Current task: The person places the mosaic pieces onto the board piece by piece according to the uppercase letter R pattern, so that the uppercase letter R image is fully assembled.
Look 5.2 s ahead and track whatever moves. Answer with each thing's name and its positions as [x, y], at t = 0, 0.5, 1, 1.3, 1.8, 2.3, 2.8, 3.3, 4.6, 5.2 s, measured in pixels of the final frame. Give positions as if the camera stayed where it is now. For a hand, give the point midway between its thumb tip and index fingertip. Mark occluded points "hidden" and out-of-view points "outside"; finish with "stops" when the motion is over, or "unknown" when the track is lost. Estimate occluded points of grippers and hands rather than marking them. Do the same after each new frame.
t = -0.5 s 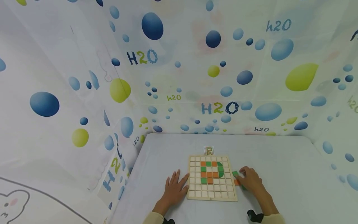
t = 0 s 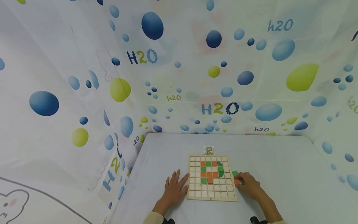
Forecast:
orange square tile: [237, 182] [238, 181] [236, 176] [227, 177] [207, 184] [203, 187] [204, 187] [203, 188] [206, 185] [206, 185]
right hand: [231, 182] [232, 180] [231, 176] [221, 177] [201, 184] [196, 189] [197, 189] [198, 189] [235, 168] [236, 169]

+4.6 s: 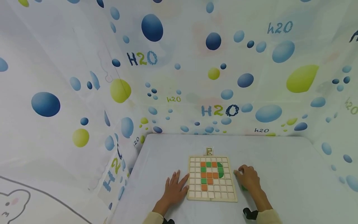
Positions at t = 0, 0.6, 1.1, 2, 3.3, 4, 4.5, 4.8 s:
green square tile: [236, 174] [240, 173] [239, 176] [222, 180] [216, 185] [216, 185] [217, 189] [217, 189]
right hand: [234, 172] [235, 173] [235, 176] [216, 181] [210, 186] [210, 186] [211, 190] [211, 191]

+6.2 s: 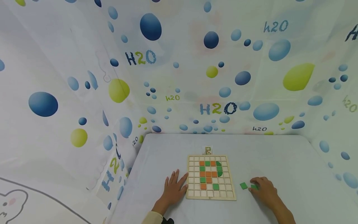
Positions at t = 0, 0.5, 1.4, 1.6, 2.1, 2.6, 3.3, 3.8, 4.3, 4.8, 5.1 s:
green square tile: [253, 187] [254, 189] [252, 187] [251, 187] [248, 188] [246, 188] stops
right hand: [245, 185] [251, 190] [247, 187] [247, 187] [242, 189] [238, 188] stops

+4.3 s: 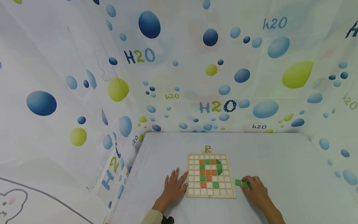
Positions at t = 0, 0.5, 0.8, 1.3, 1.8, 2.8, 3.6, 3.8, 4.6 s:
right hand: [238, 185] [237, 184] [238, 184] [220, 178] [200, 179] [204, 178] [213, 178] [215, 181] [213, 182]

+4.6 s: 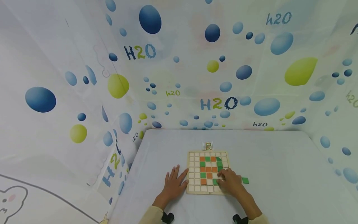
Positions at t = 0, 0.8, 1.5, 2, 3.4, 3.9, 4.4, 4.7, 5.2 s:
orange square tile: [209, 169] [209, 169] [209, 169] hidden [208, 169] [209, 168] [233, 163] [246, 169] hidden
right hand: [213, 179] [206, 176] [205, 172] [197, 169] [201, 169] [202, 168] [226, 164] [239, 168] [236, 176]

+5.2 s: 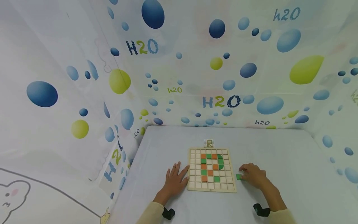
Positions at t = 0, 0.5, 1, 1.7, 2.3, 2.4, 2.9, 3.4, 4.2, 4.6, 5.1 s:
green square tile: [239, 177] [239, 176] [236, 173] [230, 165] [212, 165] stops
right hand: [236, 173] [235, 177] [231, 173] [225, 165] [206, 165] [205, 166] [205, 168] [208, 168] [241, 180] [241, 180] [238, 179]

